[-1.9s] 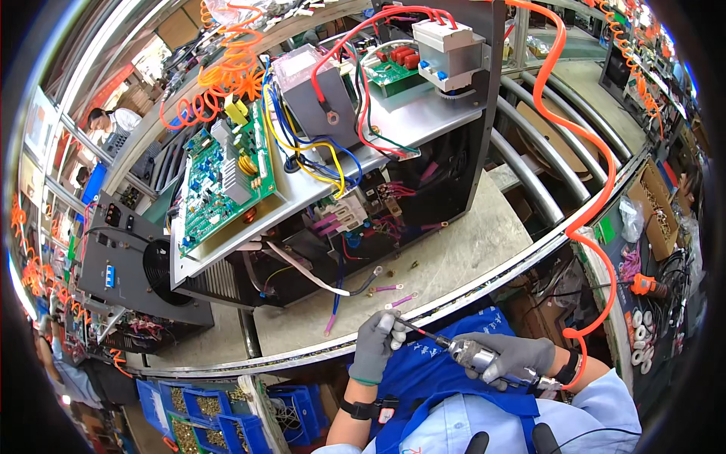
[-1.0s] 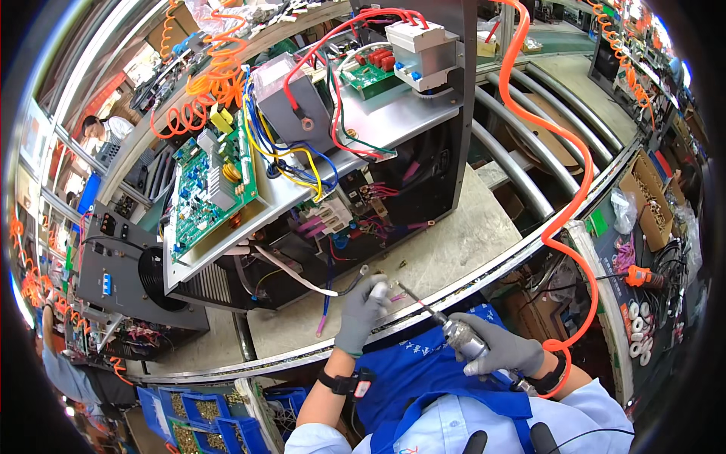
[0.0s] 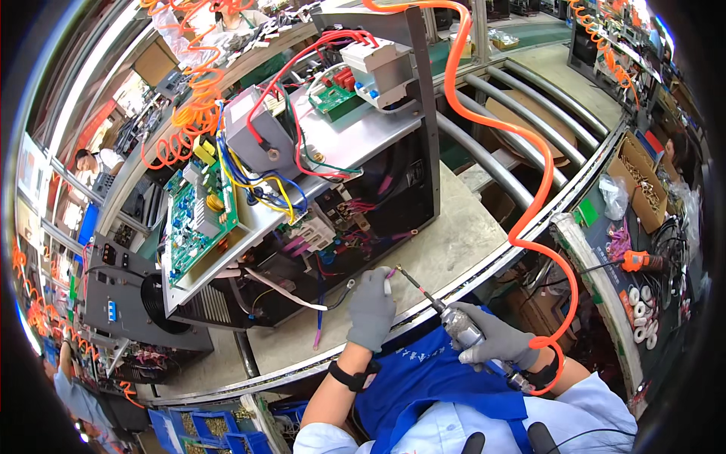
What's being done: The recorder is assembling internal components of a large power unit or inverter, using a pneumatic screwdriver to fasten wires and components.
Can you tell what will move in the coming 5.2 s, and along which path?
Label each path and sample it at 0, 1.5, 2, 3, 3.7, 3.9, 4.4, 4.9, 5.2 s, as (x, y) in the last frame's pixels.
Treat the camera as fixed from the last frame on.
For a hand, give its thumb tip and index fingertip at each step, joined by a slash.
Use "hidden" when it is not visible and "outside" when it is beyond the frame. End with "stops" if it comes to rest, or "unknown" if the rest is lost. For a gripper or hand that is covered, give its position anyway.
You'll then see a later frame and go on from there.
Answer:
silver pneumatic screwdriver: (467, 334) (417, 302) (418, 292) (402, 311) (402, 310) (402, 311) (470, 333) (450, 355) (459, 355)
left hand: (386, 283)/(387, 270) (348, 236)/(345, 223) (346, 230)/(341, 224) (318, 241)/(345, 230) (321, 244)/(345, 225) (334, 240)/(345, 231) (369, 322)/(362, 311) (360, 310)/(368, 306) (371, 311)/(380, 317)
right hand: (460, 360)/(449, 310) (406, 327)/(399, 273) (407, 314)/(396, 269) (387, 327)/(381, 282) (383, 324)/(381, 277) (386, 331)/(383, 281) (465, 358)/(452, 314) (446, 379)/(425, 333) (457, 379)/(434, 337)

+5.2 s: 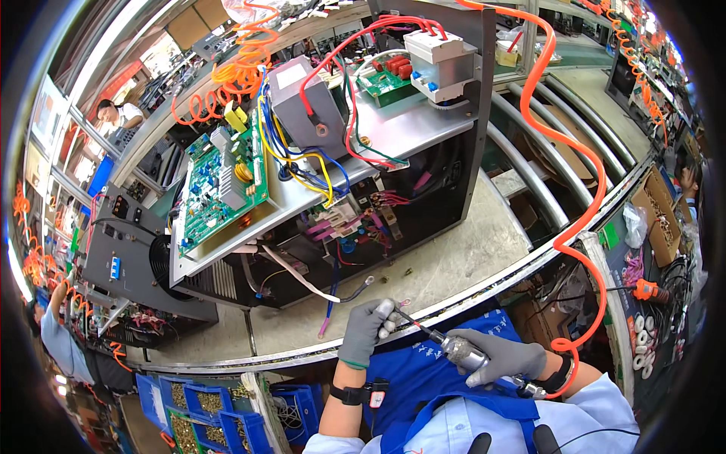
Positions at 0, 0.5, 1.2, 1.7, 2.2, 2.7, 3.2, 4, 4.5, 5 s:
silver pneumatic screwdriver: (472, 359) (487, 345) (452, 300) (442, 296) (428, 301) (425, 302) (433, 309) (477, 274) stops
short pink-sleeved jumper wire: (402, 304) (395, 305) (352, 214) (352, 216) (352, 217) (351, 218) (349, 216) hidden hidden hidden
left hand: (389, 302)/(396, 310) (392, 308)/(384, 301) (341, 223)/(345, 212) (340, 227)/(344, 212) (340, 227)/(342, 213) (339, 228)/(342, 212) (337, 232)/(334, 216) (354, 233)/(344, 243) (336, 244)/(333, 236) (351, 234)/(337, 225)
right hand: (467, 383)/(449, 337) (484, 371)/(464, 323) (443, 325)/(430, 270) (429, 312)/(415, 266) (411, 314)/(406, 265) (407, 313)/(404, 266) (416, 333)/(416, 274) (465, 289)/(478, 242) (457, 161)/(461, 132) (464, 154)/(466, 141)

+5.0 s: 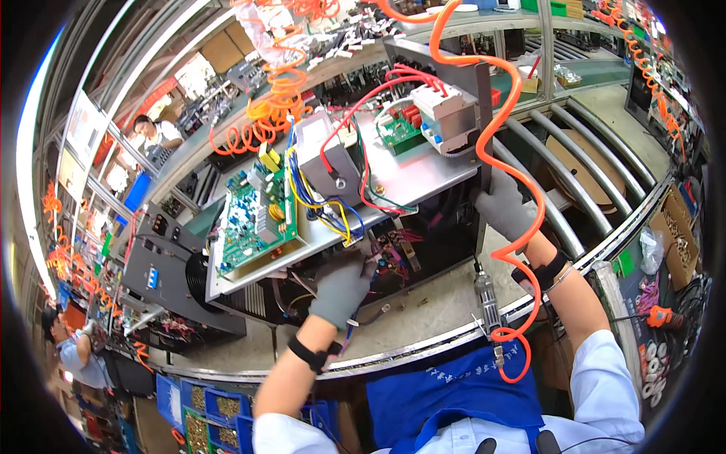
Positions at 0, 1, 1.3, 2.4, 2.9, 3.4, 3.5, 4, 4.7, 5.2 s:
thin red wire with terminal: hidden hidden hidden (376, 285) (376, 285) (376, 285) (376, 285) (384, 285) (395, 284) (391, 286)
left hand: (372, 265)/(360, 257) (375, 278)/(375, 277) (372, 274)/(373, 270) (435, 309)/(433, 301) (435, 378)/(442, 383) (409, 349)/(404, 333) (415, 312)/(405, 292) (416, 290)/(407, 280) (386, 295)/(400, 294) (397, 297)/(403, 295)
right hand: (476, 192)/(479, 179) (476, 190)/(478, 173) (478, 190)/(477, 169) (529, 350)/(532, 336) (439, 395)/(437, 379) (428, 387)/(428, 375) (423, 379)/(424, 366) (401, 363)/(401, 350) (465, 385)/(466, 375) (411, 315)/(412, 304)

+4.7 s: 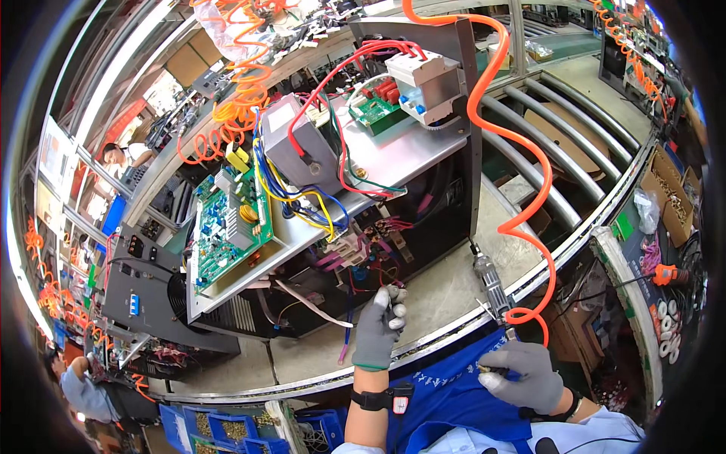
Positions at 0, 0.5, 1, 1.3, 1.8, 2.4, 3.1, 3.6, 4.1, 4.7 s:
left hand: (381, 291)/(396, 289) (393, 293)/(399, 289) (396, 294)/(407, 283) (381, 344)/(393, 328) (372, 366)/(374, 351) (410, 279)/(416, 275) (420, 287)/(429, 282) (396, 361)/(388, 355) outside outside
right hand: (483, 377)/(483, 366) (411, 309)/(411, 297) (407, 296)/(406, 292) (419, 272)/(421, 260) (428, 286)/(430, 277) (428, 291)/(426, 272) (428, 291)/(428, 281) (425, 264)/(423, 247) unknown

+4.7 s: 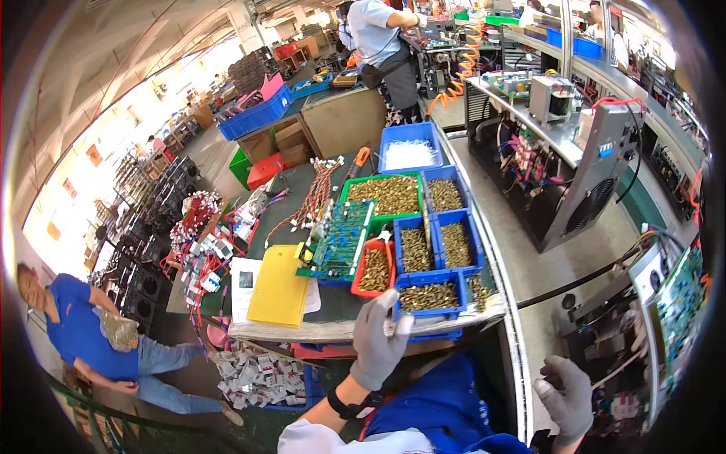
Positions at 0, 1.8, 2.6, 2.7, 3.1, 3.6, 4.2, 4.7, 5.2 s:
clear plastic bag of screws: (118, 330) (164, 365) (245, 280) (247, 281) (256, 270) (272, 272) (258, 278) (300, 284) hidden
left hand: (406, 317)/(391, 298) (155, 424)/(165, 419) (255, 305)/(254, 302) (262, 306)/(259, 303) (257, 268)/(261, 266) (257, 238)/(267, 246) (259, 248)/(266, 256) (324, 315)/(324, 299) (398, 316)/(387, 309)
right hand: (534, 385)/(547, 363) (174, 416)/(176, 410) (255, 303)/(256, 289) (260, 300)/(262, 285) (276, 250)/(284, 260) (280, 252)/(292, 262) (270, 258)/(279, 273) (392, 357)/(393, 359) (417, 353)/(416, 355)

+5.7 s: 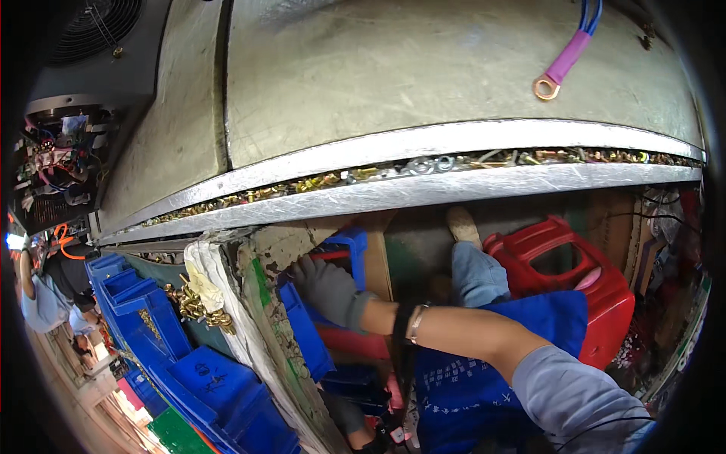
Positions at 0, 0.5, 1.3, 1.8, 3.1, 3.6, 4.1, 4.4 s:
black-handled scissors: hidden hidden (436, 305) outside outside outside outside outside
left hand: (316, 378)/(310, 367) (337, 384)/(329, 375) (369, 333)/(350, 323) outside outside outside outside outside
right hand: (302, 284)/(299, 270) (327, 272)/(326, 266) (488, 311)/(457, 302) unknown

